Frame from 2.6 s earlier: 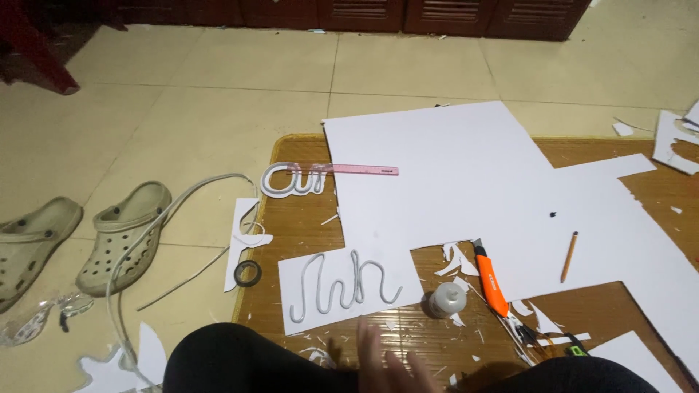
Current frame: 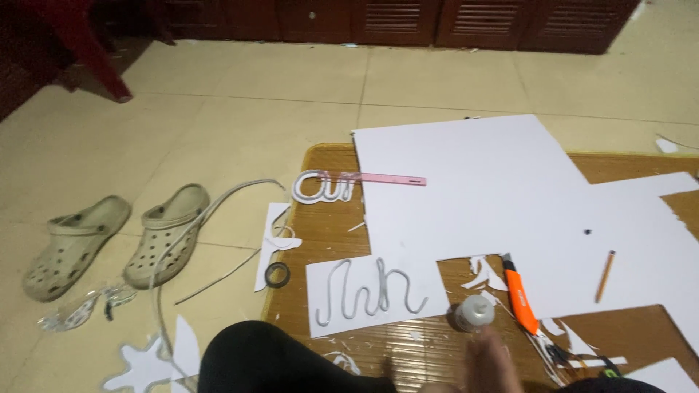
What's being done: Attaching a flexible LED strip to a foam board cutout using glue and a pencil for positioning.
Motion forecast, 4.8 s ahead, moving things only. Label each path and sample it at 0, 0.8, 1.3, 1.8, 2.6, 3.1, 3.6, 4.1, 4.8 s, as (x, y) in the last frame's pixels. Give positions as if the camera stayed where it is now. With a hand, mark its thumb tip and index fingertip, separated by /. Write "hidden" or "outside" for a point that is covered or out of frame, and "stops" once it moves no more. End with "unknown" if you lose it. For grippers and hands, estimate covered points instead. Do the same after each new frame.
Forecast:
white foam board with gray LED strip lettering: (377, 293) (377, 293) (377, 293) (377, 293) (370, 283) (361, 247) (394, 233) (400, 230) (406, 235)
orange pencil: (605, 276) (605, 276) (605, 276) (605, 276) (562, 244) (571, 232) (386, 224) (383, 272) (358, 236)
right hand: (494, 336)/(481, 328) (627, 332)/(602, 319) (578, 261)/(578, 267) (612, 293)/(614, 299) (556, 263)/(562, 282) (575, 236)/(569, 251) (394, 250)/(397, 251) (405, 304)/(404, 303) (372, 268)/(378, 268)

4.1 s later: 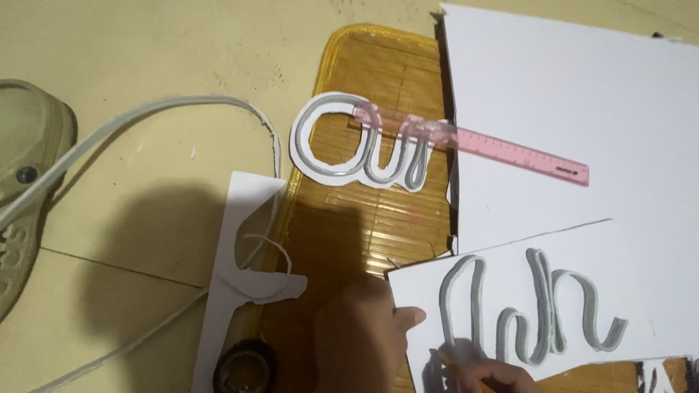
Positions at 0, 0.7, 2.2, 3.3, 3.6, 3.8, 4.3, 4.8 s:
white foam board with gray LED strip lettering: (518, 308) (507, 299) stops
orange pencil: (467, 378) (467, 355) (465, 358) (468, 359) (468, 365) (465, 359) stops
right hand: (467, 390)/(463, 385) (442, 358)/(451, 357) (440, 356)/(448, 354) (444, 359)/(453, 356) (438, 369)/(437, 377) (439, 357)/(447, 358) (442, 362)/(446, 366) (448, 361)/(459, 358)

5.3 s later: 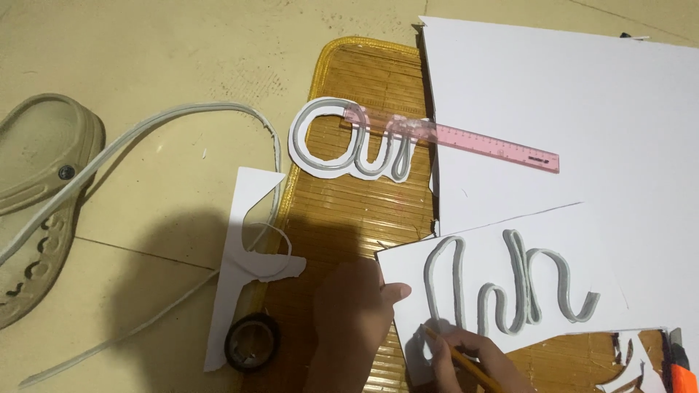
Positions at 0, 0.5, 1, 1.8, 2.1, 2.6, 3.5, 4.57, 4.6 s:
orange pencil: (466, 362) (468, 362) (468, 362) (478, 368) (478, 368) (476, 370) (476, 375) stops

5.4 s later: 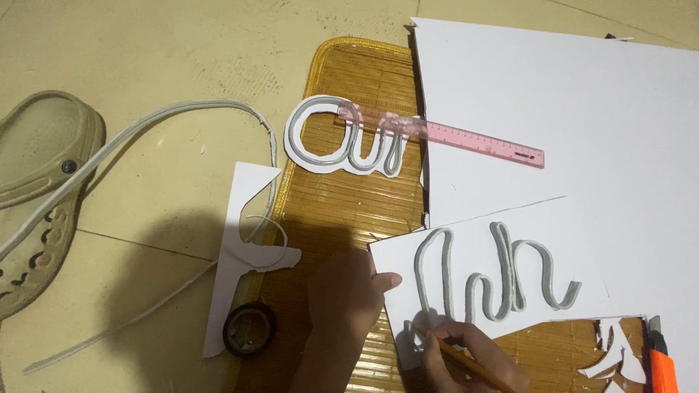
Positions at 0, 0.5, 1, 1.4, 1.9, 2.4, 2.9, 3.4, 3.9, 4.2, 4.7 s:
orange pencil: (465, 360) (479, 363) (504, 376) (493, 362) (481, 369) stops
left hand: (395, 281)/(370, 290) (398, 276)/(370, 279) (390, 277)/(366, 273) (394, 271)/(371, 270) (396, 276)/(369, 262) (396, 278)/(370, 265) (395, 277)/(369, 264) (395, 277)/(368, 259) (397, 275)/(369, 261) (396, 275)/(369, 263) (394, 277)/(367, 257)
right hand: (428, 340)/(434, 340) (434, 343)/(436, 339) (447, 367)/(445, 367) (439, 349)/(438, 340) (427, 353)/(429, 341) (424, 355)/(427, 347) (424, 353)/(428, 344) (426, 355)/(431, 346) (421, 354)/(427, 352) stops

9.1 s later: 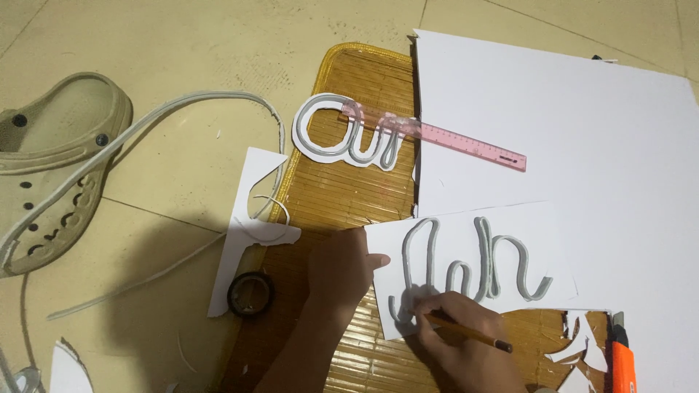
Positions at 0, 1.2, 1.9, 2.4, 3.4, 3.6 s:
orange pencil: (461, 329) (455, 332) (455, 330) (458, 326) (476, 301) (472, 297)
left hand: (386, 258)/(362, 248) (384, 257)/(362, 249) (384, 256)/(363, 248) (384, 256)/(362, 248) (381, 254)/(359, 230) (377, 248)/(365, 213)
right hand: (418, 323)/(418, 318) (409, 323)/(414, 326) (401, 320)/(413, 326) (401, 310)/(414, 316) (430, 301)/(430, 292) (422, 303)/(422, 303)

